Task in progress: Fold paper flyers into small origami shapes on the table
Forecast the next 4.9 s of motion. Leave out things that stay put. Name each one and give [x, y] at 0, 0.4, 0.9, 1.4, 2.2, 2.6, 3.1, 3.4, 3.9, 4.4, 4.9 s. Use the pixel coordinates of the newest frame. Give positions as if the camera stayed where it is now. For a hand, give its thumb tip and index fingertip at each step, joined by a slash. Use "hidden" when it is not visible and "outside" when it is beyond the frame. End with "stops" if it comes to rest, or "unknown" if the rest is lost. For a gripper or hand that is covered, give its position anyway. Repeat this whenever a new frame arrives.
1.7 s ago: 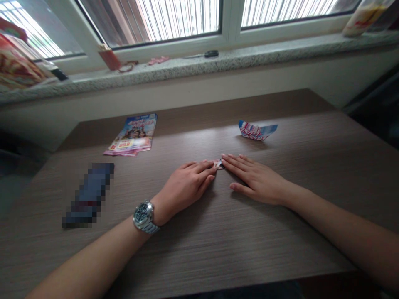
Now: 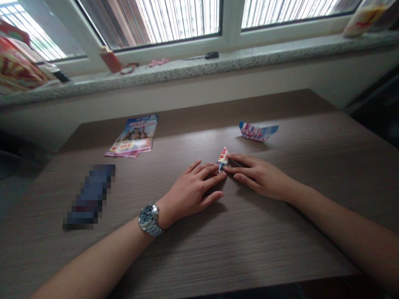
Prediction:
folded flyer paper boat: [223, 160] [224, 160] [224, 161] [223, 162] [219, 171] [218, 164] [227, 168] [228, 170] stops
left hand: [222, 195]/[228, 176] [223, 195]/[228, 176] [223, 194]/[228, 176] [220, 190]/[224, 176] [216, 179]/[220, 172] [212, 175]/[217, 166] [222, 181]/[227, 168] [225, 184]/[231, 169] [226, 182]/[230, 170] [226, 183]/[230, 171] [222, 181]/[229, 173]
right hand: [237, 178]/[225, 171] [238, 172]/[225, 164] [238, 169]/[227, 161] [238, 175]/[226, 166] [232, 183]/[220, 177] [236, 170]/[233, 167] [228, 179]/[225, 174] [228, 179]/[225, 175] [229, 180]/[225, 175] [227, 182]/[225, 175] [228, 184]/[226, 178]

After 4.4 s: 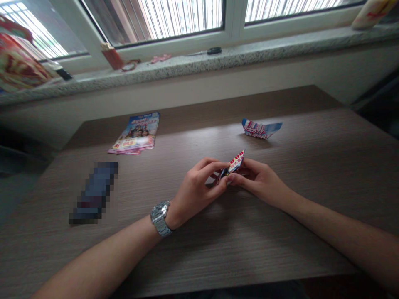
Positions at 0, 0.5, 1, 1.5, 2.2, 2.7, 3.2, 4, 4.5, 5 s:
left hand: [228, 180]/[232, 168] [224, 178]/[231, 170] [224, 180]/[228, 167] [225, 184]/[230, 166] [226, 187]/[230, 165] [226, 187]/[231, 165] [226, 187]/[231, 165] [224, 186]/[230, 164] [224, 184]/[228, 165] [219, 176]/[224, 162]
right hand: [229, 179]/[227, 173] [230, 181]/[228, 176] [230, 178]/[233, 168] [230, 181]/[232, 170] [229, 183]/[229, 173] [230, 184]/[232, 174] [229, 185]/[232, 174] [229, 188]/[231, 175] [229, 183]/[228, 175] [242, 157]/[237, 157]

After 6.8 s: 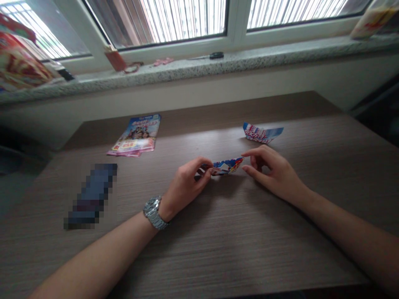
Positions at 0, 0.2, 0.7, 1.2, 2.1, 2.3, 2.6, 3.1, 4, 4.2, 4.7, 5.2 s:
folded flyer paper boat: [225, 167] [225, 167] [228, 166] [228, 169] [229, 179] [230, 172] [227, 168] [228, 171] [228, 170] [230, 168] [241, 159] [247, 162]
left hand: [212, 171]/[212, 169] [213, 174]/[214, 171] [221, 184]/[220, 168] [210, 175]/[220, 159] [220, 183]/[223, 175] [218, 182]/[221, 178] [217, 181]/[218, 181] [218, 182]/[220, 177] [215, 176]/[218, 167] [212, 167]/[214, 161] [209, 157]/[212, 154] [225, 135]/[227, 131]
right hand: [245, 168]/[242, 158] [241, 178]/[237, 167] [242, 175]/[237, 173] [243, 179]/[238, 177] [244, 184]/[236, 179] [244, 177]/[236, 166] [245, 174]/[238, 158] [241, 178]/[240, 168] [244, 175]/[243, 172] [248, 173]/[247, 169] [261, 163]/[259, 158] [267, 161]/[264, 159]

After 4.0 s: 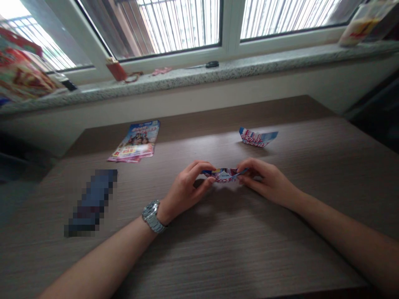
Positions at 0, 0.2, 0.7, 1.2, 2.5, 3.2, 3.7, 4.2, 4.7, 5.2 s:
folded flyer paper boat: [225, 174] [227, 172] [237, 163] [243, 166] [243, 169] [237, 177] [234, 161] [228, 164] stops
blue and red paper boat: [257, 138] [257, 138] [257, 138] [257, 138] [249, 138] [226, 165] [226, 177] stops
left hand: [213, 180]/[215, 171] [209, 172]/[211, 165] [207, 162]/[209, 159] [222, 140]/[224, 135] [236, 139]/[236, 136] [209, 167]/[209, 165] [210, 176]/[209, 162] [208, 178]/[209, 155] [209, 177]/[212, 160] [209, 177]/[213, 163]
right hand: [241, 179]/[239, 175] [244, 176]/[243, 173] [256, 167]/[254, 162] [262, 165]/[260, 162] [261, 167]/[258, 164] [256, 172]/[252, 167] [253, 161]/[253, 157] [244, 163]/[242, 159] stops

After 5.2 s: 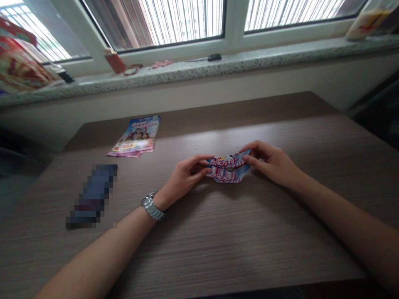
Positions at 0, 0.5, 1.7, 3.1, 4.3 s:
folded flyer paper boat: [228, 161] [227, 164] [227, 167] [227, 171] [227, 173]
left hand: [211, 172]/[214, 158] [211, 172]/[214, 161] [211, 170]/[214, 161] [219, 184]/[221, 167] [222, 186]/[222, 167]
right hand: [244, 159]/[241, 154] [243, 162]/[240, 157] [237, 186]/[230, 159] [236, 186]/[230, 168] [234, 187]/[230, 171]

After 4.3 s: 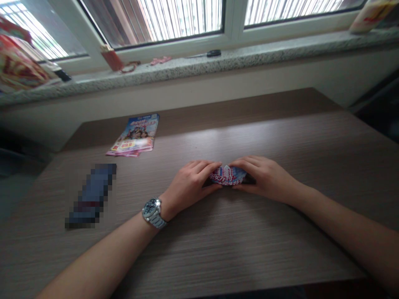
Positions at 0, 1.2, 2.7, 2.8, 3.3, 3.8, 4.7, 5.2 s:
folded flyer paper boat: [227, 172] [229, 170] [252, 138] stops
blue and red paper boat: [227, 176] [229, 174] [252, 140] stops
flat colorful flyer: [137, 134] [137, 134] [137, 134] [137, 134] [137, 134] [137, 134] [132, 135] [159, 142]
left hand: [221, 185]/[222, 167] [219, 182]/[221, 168] [210, 175]/[214, 161] [210, 175]/[214, 162] [210, 175]/[214, 163] [205, 170]/[208, 157] [160, 157]/[155, 145] [180, 172]/[178, 158]
right hand: [234, 186]/[230, 170] [236, 183]/[233, 164] [257, 145]/[262, 128] [260, 142]/[267, 125] [240, 167]/[239, 167] stops

